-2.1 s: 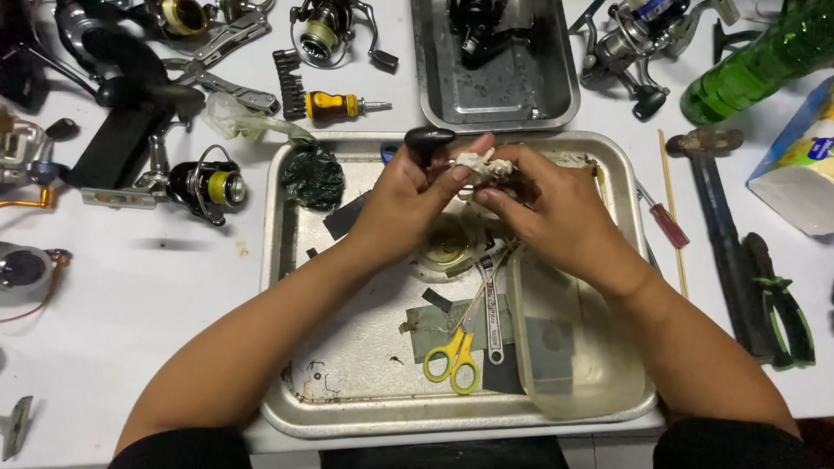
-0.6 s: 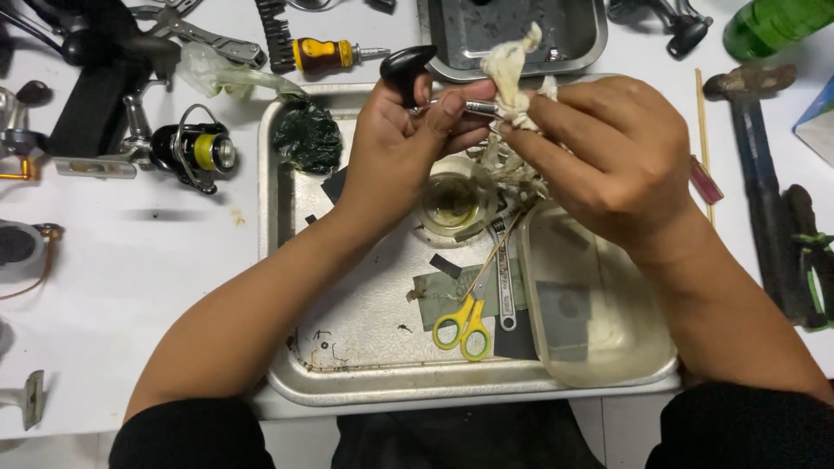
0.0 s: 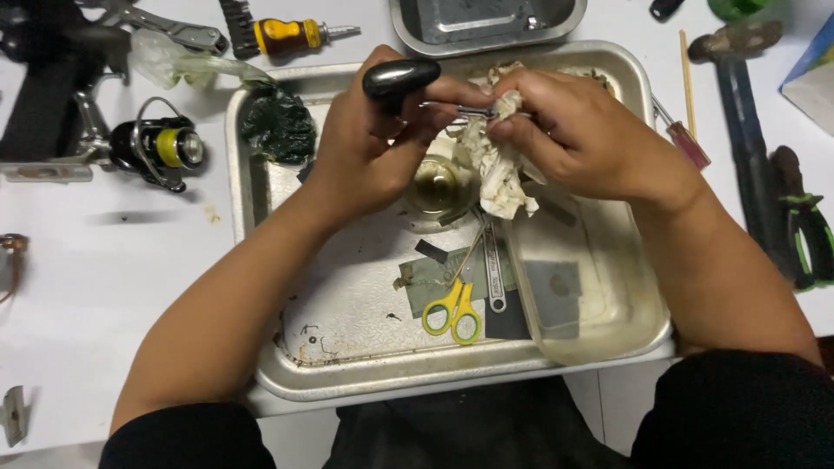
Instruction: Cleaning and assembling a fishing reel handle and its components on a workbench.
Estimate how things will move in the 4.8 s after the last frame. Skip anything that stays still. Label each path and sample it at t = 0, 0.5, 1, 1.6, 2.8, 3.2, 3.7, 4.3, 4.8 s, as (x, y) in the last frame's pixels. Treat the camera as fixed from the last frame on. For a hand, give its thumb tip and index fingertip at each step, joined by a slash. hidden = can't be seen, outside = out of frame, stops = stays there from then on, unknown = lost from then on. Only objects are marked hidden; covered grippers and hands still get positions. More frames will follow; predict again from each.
chrome reel handle with black knob: (446, 107) (414, 76) (371, 43) (395, 54) (397, 55) (398, 55) (382, 49) (383, 59) (389, 51)
crumpled white tissue: (498, 154) (480, 72) (542, 8) (475, 86) (481, 68) (478, 72) (475, 87) (466, 118) (475, 109)
left hand: (449, 111)/(454, 94) (411, 71)/(379, 81) (359, 30)/(336, 39) (381, 36)/(370, 49) (393, 45)/(380, 39) (399, 45)/(378, 49) (383, 38)/(372, 33) (376, 38)/(386, 39) (372, 32)/(381, 34)
right hand: (495, 127)/(489, 109) (482, 80)/(467, 56) outside/(588, 8) (483, 51)/(463, 38) (447, 84)/(438, 30) (443, 81)/(443, 29) (472, 49)/(458, 16) (447, 85)/(423, 80) (466, 73)/(449, 54)

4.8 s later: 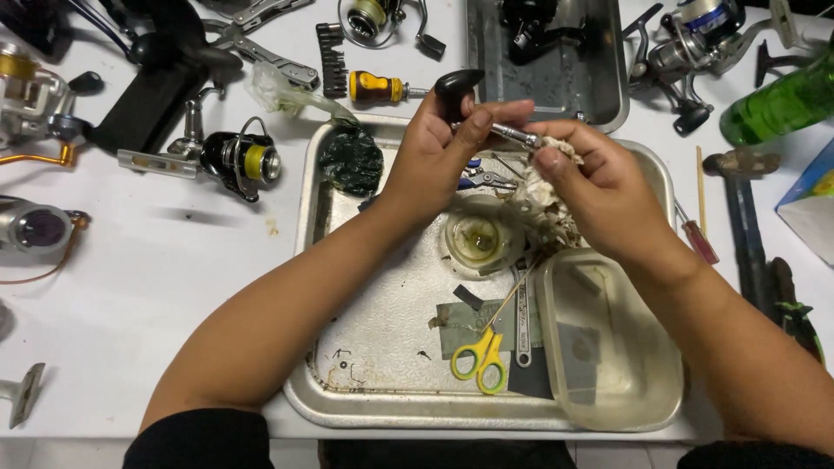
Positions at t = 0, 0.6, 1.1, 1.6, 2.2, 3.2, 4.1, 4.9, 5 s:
chrome reel handle with black knob: (495, 128) (537, 168) (521, 142) (541, 144) (536, 170) (532, 176) (508, 160) (498, 178) (499, 176)
crumpled white tissue: (542, 182) (576, 182) (545, 174) (593, 178) (613, 156) (562, 173) (541, 180) (525, 159) (532, 185)
left hand: (490, 112)/(488, 112) (527, 163)/(537, 106) (519, 157)/(536, 119) (520, 164)/(534, 131) (527, 170)/(543, 157) (529, 185)/(517, 175) (516, 169)/(520, 155) (489, 182)/(516, 180) (491, 181)/(520, 176)
right hand: (543, 153)/(526, 134) (583, 131)/(583, 172) (539, 154)/(528, 132) (586, 118)/(560, 129) (595, 153)/(601, 127) (548, 175)/(546, 168) (552, 188)/(537, 151) (526, 182)/(517, 180) (531, 185)/(525, 169)

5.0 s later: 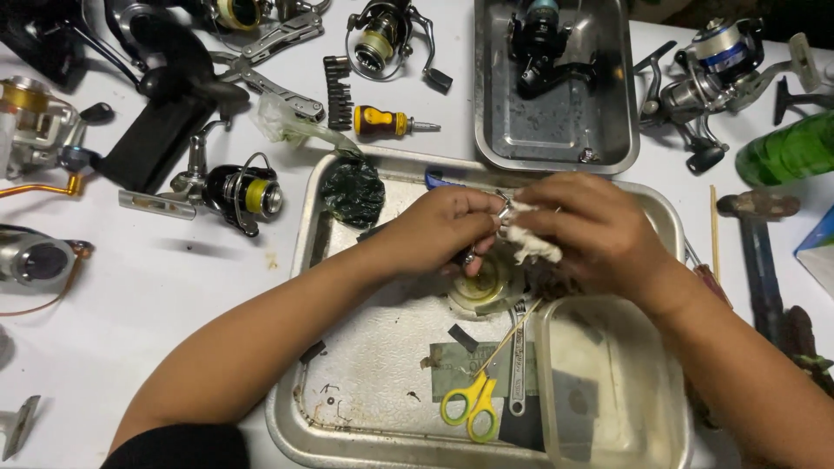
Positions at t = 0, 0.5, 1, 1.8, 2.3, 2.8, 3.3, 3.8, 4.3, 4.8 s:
chrome reel handle with black knob: (498, 221) (500, 209) (502, 213) (506, 218) (499, 205) (477, 171) (466, 169) (465, 172) (430, 138) (434, 134)
crumpled white tissue: (530, 237) (636, 208) (621, 233) (529, 231) (577, 222) (608, 229) (531, 214) (507, 209) (475, 160) (480, 157)
thin bamboo skewer: (509, 335) (509, 335) (509, 335) (509, 335) (509, 335) (509, 335) (509, 335) (509, 335) (514, 329) (579, 288)
left hand: (490, 228)/(519, 222) (487, 215)/(530, 215) (491, 217)/(530, 218) (500, 220)/(526, 227) (491, 208)/(533, 208) (470, 177)/(503, 172) (493, 196)/(493, 180) (487, 203)/(485, 193) (456, 158)/(449, 155) (458, 160)/(453, 154)
right hand: (529, 237)/(523, 219) (635, 203)/(633, 164) (639, 236)/(612, 208) (542, 233)/(532, 220) (616, 220)/(597, 193) (642, 215)/(637, 206) (557, 234)/(562, 219) (513, 191)/(508, 166) (596, 269)/(581, 254) (661, 249)/(642, 237)

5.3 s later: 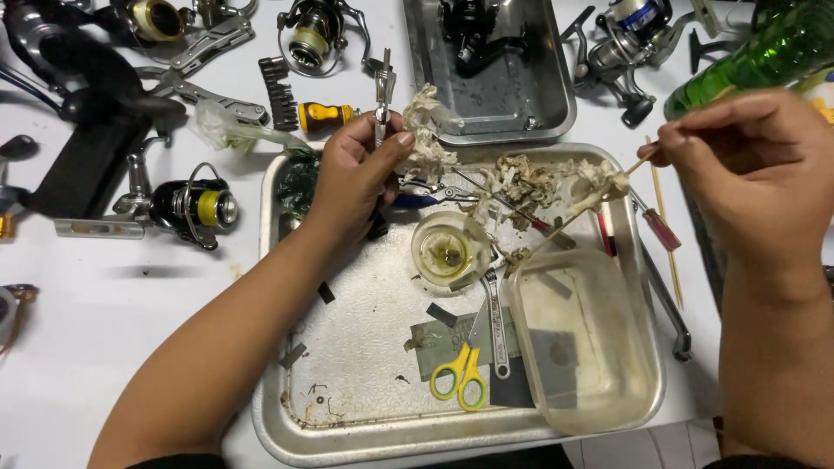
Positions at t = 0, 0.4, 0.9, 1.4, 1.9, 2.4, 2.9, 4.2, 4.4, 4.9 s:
chrome reel handle with black knob: (380, 120) (382, 120) (389, 121) (399, 134) (439, 131) (496, 135) (533, 121) (488, 85) (454, 82) (435, 89)
crumpled white tissue: (427, 133) (430, 133) (435, 144) (444, 155) (482, 146) (525, 168) (535, 182) hidden hidden hidden
small torn piece of tissue: hidden hidden hidden hidden hidden (548, 143) (608, 140) (549, 101) (515, 91) (473, 126)
thin bamboo skewer: (612, 185) (682, 132) (649, 146) (500, 126) (573, 133) (633, 158) (695, 160) (636, 136) (590, 126) (570, 127)
left hand: (407, 138)/(405, 133) (409, 138)/(405, 132) (412, 141)/(416, 129) (426, 156)/(426, 152) (456, 155)/(465, 142) (503, 154)/(507, 138) (544, 148)/(544, 118) (539, 131)/(538, 105) (511, 120)/(510, 95) (473, 119)/(480, 105)
right hand: (662, 129)/(693, 123) (732, 83)/(760, 36) (731, 77)/(738, 57) (465, 164)/(463, 121) (518, 140)/(504, 133) (567, 145)/(566, 145) (629, 140)/(631, 144) (555, 108)/(557, 106) (519, 128)/(520, 123) (545, 126)/(515, 85)

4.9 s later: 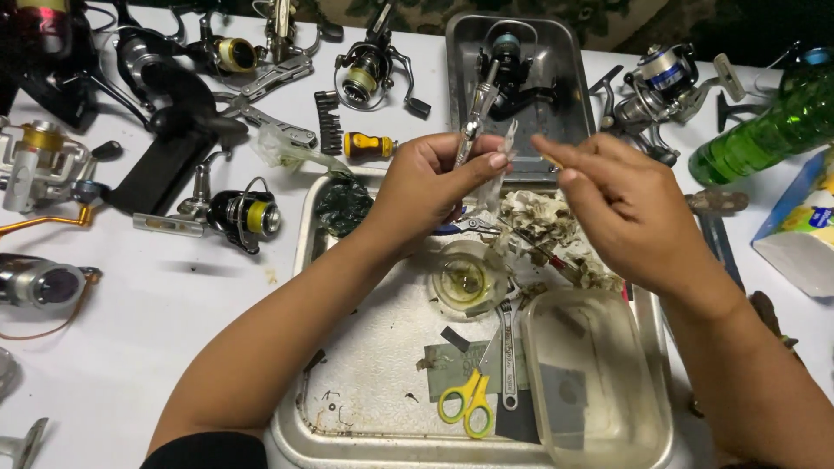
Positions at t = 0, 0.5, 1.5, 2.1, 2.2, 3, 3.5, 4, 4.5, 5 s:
chrome reel handle with black knob: (469, 133) (482, 147) (496, 166) (500, 171) (502, 174) (512, 188) (515, 198) (510, 201) (518, 205) (527, 220)
small torn piece of tissue: (500, 167) (524, 173) (529, 196) (529, 198) (530, 199) (535, 217) (534, 225) (535, 235) (556, 207) (543, 216)
thin bamboo skewer: (586, 176) (602, 195) (614, 223) (621, 213) (622, 211) (632, 227) (633, 236) (630, 250) (658, 246) (668, 275)
left hand: (501, 161)/(508, 149) (514, 190)/(516, 170) (525, 197)/(522, 192) (527, 202)/(523, 198) (528, 206)/(523, 203) (534, 223)/(534, 210) (532, 234)/(534, 220) (534, 237)/(533, 224) (521, 206)/(533, 241) (532, 229)/(542, 210)
right hand: (565, 173)/(540, 135) (543, 194)/(526, 160) (550, 203)/(538, 187) (545, 204)/(537, 190) (548, 207)/(539, 191) (561, 225)/(548, 208) (559, 233)/(554, 221) (545, 243)/(533, 217) (577, 228)/(569, 210) (553, 231)/(552, 215)

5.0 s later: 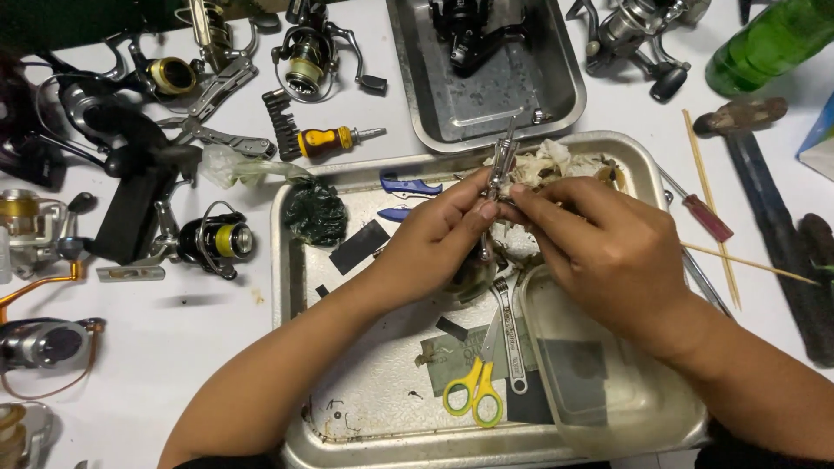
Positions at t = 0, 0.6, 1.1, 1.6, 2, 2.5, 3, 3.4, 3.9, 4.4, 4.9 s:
chrome reel handle with black knob: (493, 195) (496, 200) (495, 194) (472, 177) (425, 176) (438, 192) (443, 183) (449, 189) (450, 187) (436, 183) (441, 183)
small torn piece of tissue: (504, 190) (505, 195) (505, 197) (503, 201) (524, 189) (519, 192) (520, 197) (506, 188) (459, 185) (473, 184) (449, 178)
thin bamboo skewer: (659, 237) (641, 245) (635, 248) (637, 243) (657, 205) (645, 205) (651, 205) (641, 187) (610, 216) (624, 193) (604, 208)
left hand: (495, 207)/(511, 178) (499, 215)/(505, 170) (503, 214)/(510, 168) (481, 178)/(493, 156) (414, 134)/(437, 144) (441, 164)/(461, 182) (437, 157)/(478, 171) (447, 162)/(486, 182) (443, 170)/(483, 174) (428, 153)/(462, 173) (435, 160)/(468, 169)
right hand: (520, 205)/(513, 188) (538, 214)/(508, 191) (533, 213)/(515, 193) (534, 220)/(517, 199) (551, 198)/(534, 181) (545, 202)/(529, 185) (556, 216)/(530, 193) (546, 203)/(522, 189) (476, 188)/(465, 186) (519, 179)/(486, 191) (488, 181)/(458, 181)

